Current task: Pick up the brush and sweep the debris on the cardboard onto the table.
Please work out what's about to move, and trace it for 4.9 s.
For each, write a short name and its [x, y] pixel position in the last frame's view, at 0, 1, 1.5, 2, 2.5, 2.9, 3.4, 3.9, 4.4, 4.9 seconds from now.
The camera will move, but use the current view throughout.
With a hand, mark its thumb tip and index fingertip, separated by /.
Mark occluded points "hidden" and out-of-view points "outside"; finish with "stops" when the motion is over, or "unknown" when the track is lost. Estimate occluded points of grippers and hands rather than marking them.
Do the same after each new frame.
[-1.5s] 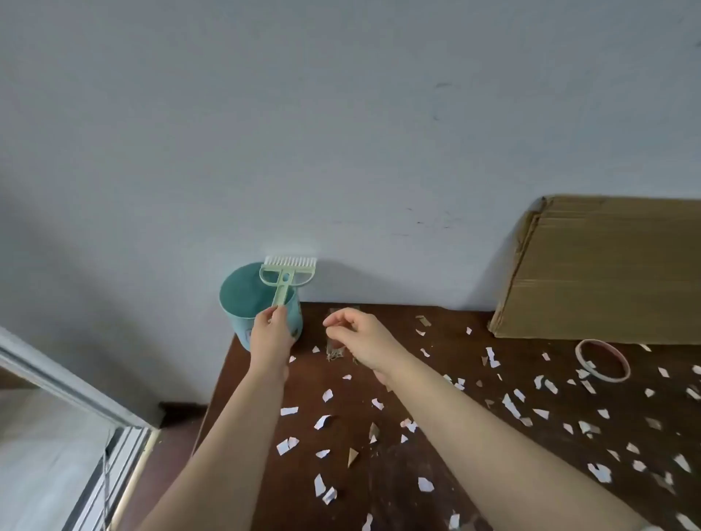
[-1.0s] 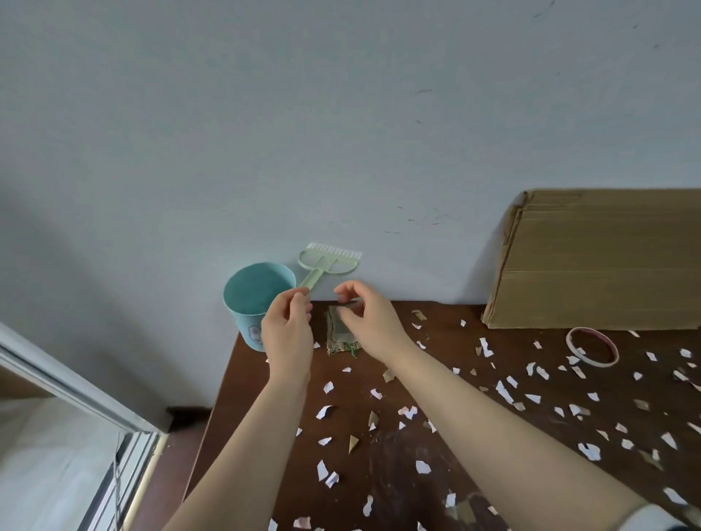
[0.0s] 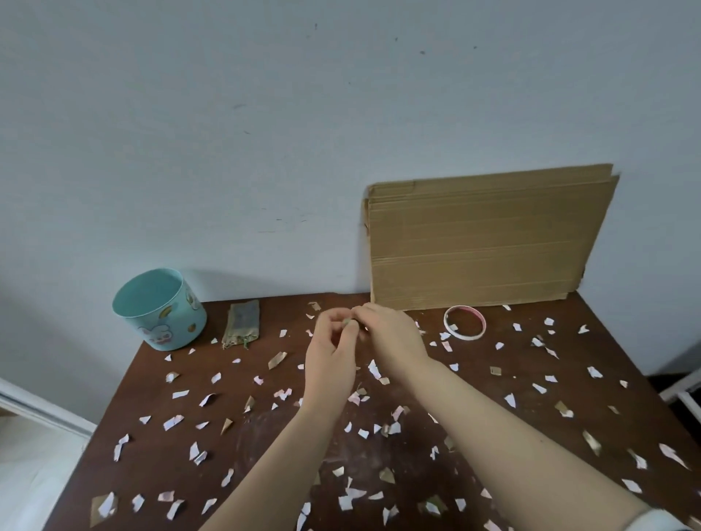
small green brush: [371, 307] [513, 331] [523, 334] [509, 317] [437, 284] [427, 279] [418, 277] [427, 273] [437, 275] [455, 309]
white tape roll with red core: [464, 323] [464, 316] [466, 318] [425, 305] [415, 307] [370, 302] [357, 295] [364, 283] [359, 280] [334, 270]
brown cardboard sheet: [484, 239] [484, 239] [484, 239] [484, 239] [484, 239] [484, 239] [484, 239] [477, 232] [482, 226] [456, 180]
left hand: [353, 319]/[357, 312] [440, 332]/[433, 324] [444, 334]/[440, 328] [424, 308]/[422, 302] [406, 299]/[416, 298] [373, 283]/[381, 294] [389, 278]/[359, 268] [402, 269]/[381, 281] [399, 266]/[377, 272] [373, 250]/[355, 254]
right hand: [358, 325]/[353, 325] [463, 328]/[455, 323] [478, 324]/[467, 322] [435, 301]/[432, 302] [425, 278]/[416, 282] [415, 272]/[405, 271] [406, 270]/[397, 275] [416, 268]/[407, 270] [425, 268]/[414, 271] [445, 259]/[443, 272]

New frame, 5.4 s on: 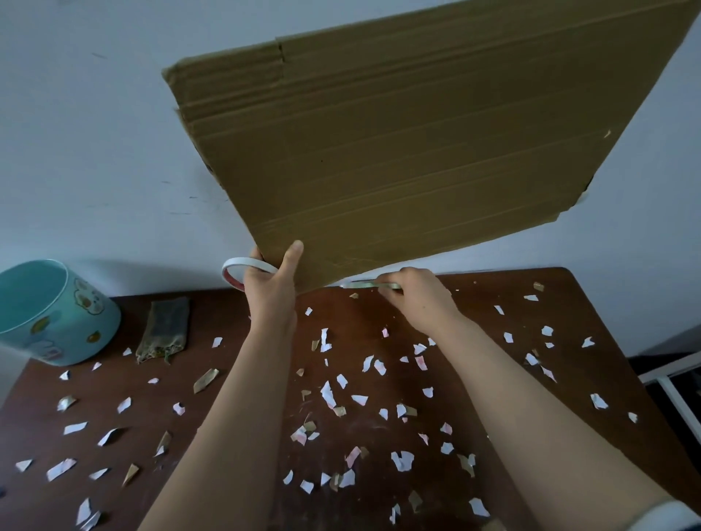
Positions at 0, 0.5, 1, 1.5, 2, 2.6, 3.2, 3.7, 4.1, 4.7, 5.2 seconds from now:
small green brush: [367, 285] [349, 324] [311, 300] [316, 297] [328, 340] [347, 341] [391, 293] [372, 297] [383, 349] [411, 325] [440, 292]
white tape roll with red core: [248, 275] [251, 292] [238, 286] [235, 295] [235, 295] [256, 303] [258, 302] [265, 303] [265, 306] [291, 309] [313, 308]
brown cardboard sheet: [422, 140] [408, 158] [397, 156] [394, 164] [394, 165] [411, 170] [416, 170] [421, 169] [421, 173] [443, 176] [466, 175]
left hand: [301, 239]/[282, 235] [298, 252]/[285, 241] [289, 247]/[277, 237] [288, 256]/[276, 245] [287, 252]/[274, 242] [301, 258]/[287, 253] [302, 258]/[290, 252] [309, 258]/[296, 253] [310, 262]/[297, 255] [328, 264]/[320, 259] [345, 265]/[338, 260]
right hand: [379, 282]/[374, 273] [363, 319]/[356, 318] [321, 300]/[323, 298] [330, 301]/[327, 312] [344, 336]/[340, 336] [355, 352]/[350, 348] [398, 301]/[398, 305] [388, 295]/[383, 294] [400, 339]/[390, 342] [429, 326]/[417, 320] [451, 294]/[447, 296]

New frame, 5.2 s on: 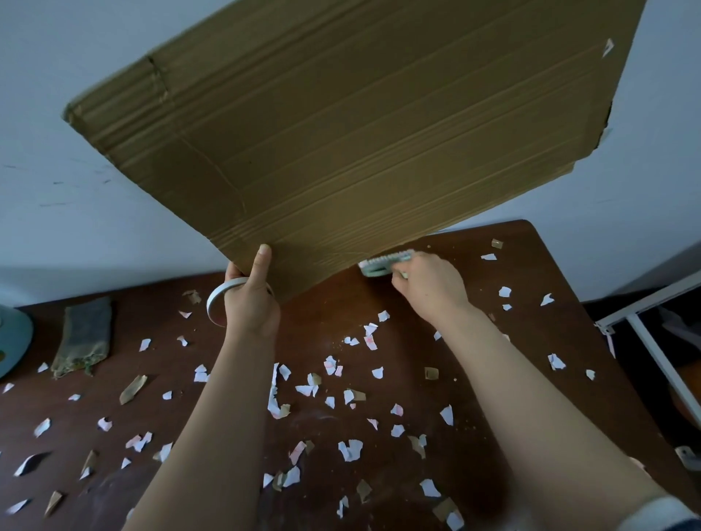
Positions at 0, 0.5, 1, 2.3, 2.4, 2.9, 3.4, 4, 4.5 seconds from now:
small green brush: [383, 264] [370, 273] [359, 320] [310, 342] [323, 298] [378, 323] [439, 243] [428, 265] [475, 265]
white tape roll with red core: [232, 301] [236, 307] [228, 310] [200, 304] [204, 308] [237, 319] [271, 306] [284, 313] [305, 310]
brown cardboard sheet: [381, 123] [381, 124] [380, 121] [351, 120] [351, 121] [384, 128] [411, 118] [418, 122] [439, 122]
left hand: [266, 246]/[258, 241] [270, 249]/[262, 244] [265, 252]/[256, 244] [242, 249]/[233, 241] [245, 252]/[235, 245] [272, 259]/[262, 255] [299, 249]/[290, 244] [309, 257]/[300, 249] [328, 256]/[321, 249]
right hand: [394, 266]/[393, 267] [390, 267]/[385, 269] [377, 310]/[373, 315] [327, 334]/[322, 332] [337, 297]/[332, 292] [392, 332]/[381, 322] [448, 247]/[446, 253] [448, 264]/[439, 262] [494, 265]/[482, 260]

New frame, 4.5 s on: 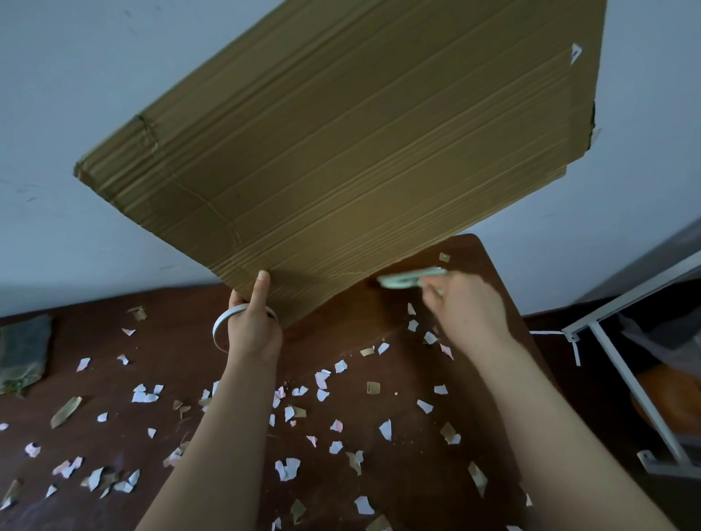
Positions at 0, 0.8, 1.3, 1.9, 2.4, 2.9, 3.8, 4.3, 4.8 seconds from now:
small green brush: [411, 279] [429, 307] [431, 324] [474, 298] [438, 279] [395, 294] [344, 322] [328, 351] [278, 340]
white tape roll with red core: [240, 327] [271, 313] [270, 317] [291, 316] [260, 314] [200, 313] [179, 300] [168, 324] [177, 344]
brown cardboard sheet: [370, 142] [403, 140] [406, 144] [430, 150] [403, 148] [339, 156] [329, 187] [338, 194] [338, 194]
left hand: [264, 273]/[259, 265] [293, 259]/[287, 255] [295, 262]/[288, 259] [318, 264]/[308, 260] [290, 259]/[284, 255] [240, 263]/[233, 256] [229, 262]/[224, 253] [192, 282]/[199, 297] [207, 322]/[226, 358]
right hand: [427, 280]/[419, 275] [453, 299]/[444, 303] [452, 319]/[446, 320] [486, 303]/[486, 303] [461, 274]/[455, 270] [420, 288]/[413, 288] [357, 312]/[353, 314] [337, 355]/[335, 357] [289, 347]/[289, 350]

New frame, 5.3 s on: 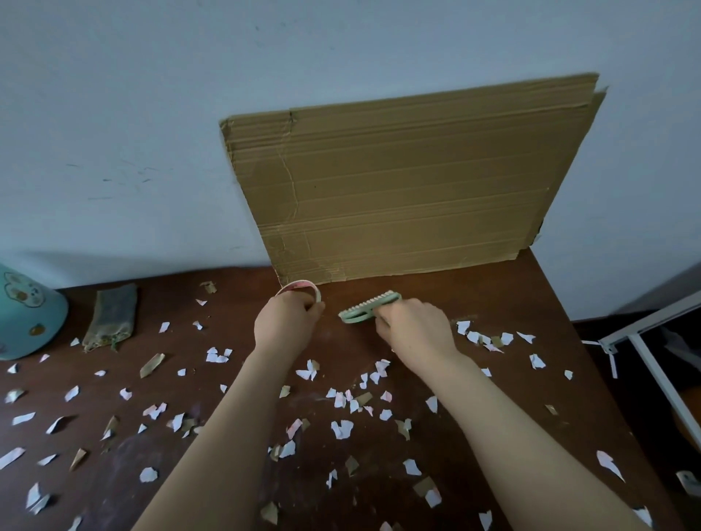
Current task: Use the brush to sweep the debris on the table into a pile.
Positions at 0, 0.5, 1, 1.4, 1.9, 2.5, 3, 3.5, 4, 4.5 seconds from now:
small green brush: [368, 308] [408, 328] [427, 375] [434, 289] [438, 342] [444, 391] [467, 353] [359, 348] [328, 356] [361, 355]
white tape roll with red core: [299, 294] [340, 299] [347, 294] [350, 297] stops
left hand: [318, 298]/[311, 320] [358, 305]/[350, 312] [374, 301]/[365, 305] [374, 303]/[371, 302] [369, 395]/[369, 392] [385, 424]/[384, 409] [387, 436]/[385, 417] [365, 416]/[368, 404] [340, 405]/[339, 392] [350, 404]/[347, 395]
right hand: [378, 311]/[375, 313] [421, 327]/[409, 325] [436, 375]/[428, 374] [449, 284]/[442, 282] [462, 343]/[457, 346] [467, 389]/[468, 408] [476, 365]/[471, 364] [368, 348]/[371, 350] [342, 357]/[346, 355] [379, 350]/[379, 349]

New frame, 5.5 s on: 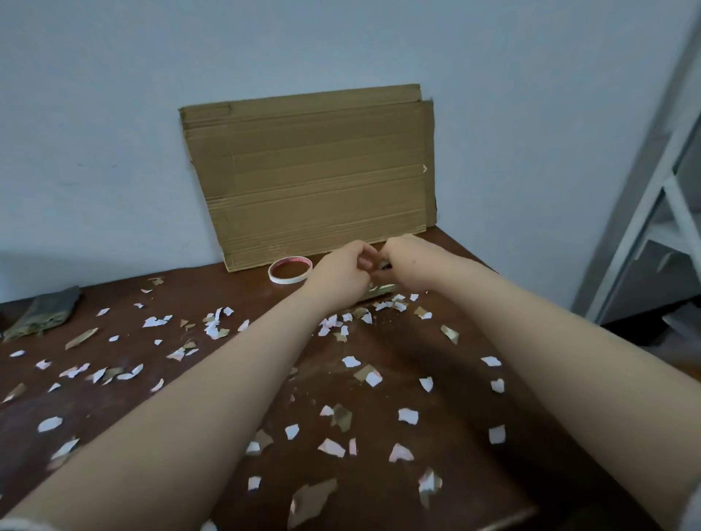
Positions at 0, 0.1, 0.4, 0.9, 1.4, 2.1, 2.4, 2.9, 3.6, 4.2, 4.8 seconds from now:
small green brush: [379, 288] [388, 284] [417, 245] [430, 243] [431, 247] [424, 256] [420, 267] [422, 278] [454, 288] [457, 308] [457, 312]
left hand: [362, 271]/[376, 253] [371, 274]/[383, 252] [402, 270]/[409, 233] [421, 237]/[422, 212] [421, 231]/[418, 217] [403, 220]/[409, 222] [406, 221]/[413, 223] [423, 220]/[432, 230] [446, 226]/[451, 233] [449, 247]/[455, 256] [461, 267]/[459, 268]
right hand: [370, 274]/[381, 271] [369, 270]/[382, 271] [394, 256]/[400, 259] [420, 221]/[428, 227] [434, 236]/[439, 242] [423, 240]/[428, 249] [419, 242]/[423, 254] [420, 251]/[421, 257] [451, 259]/[458, 269] [447, 276]/[471, 289] [452, 278]/[466, 301]

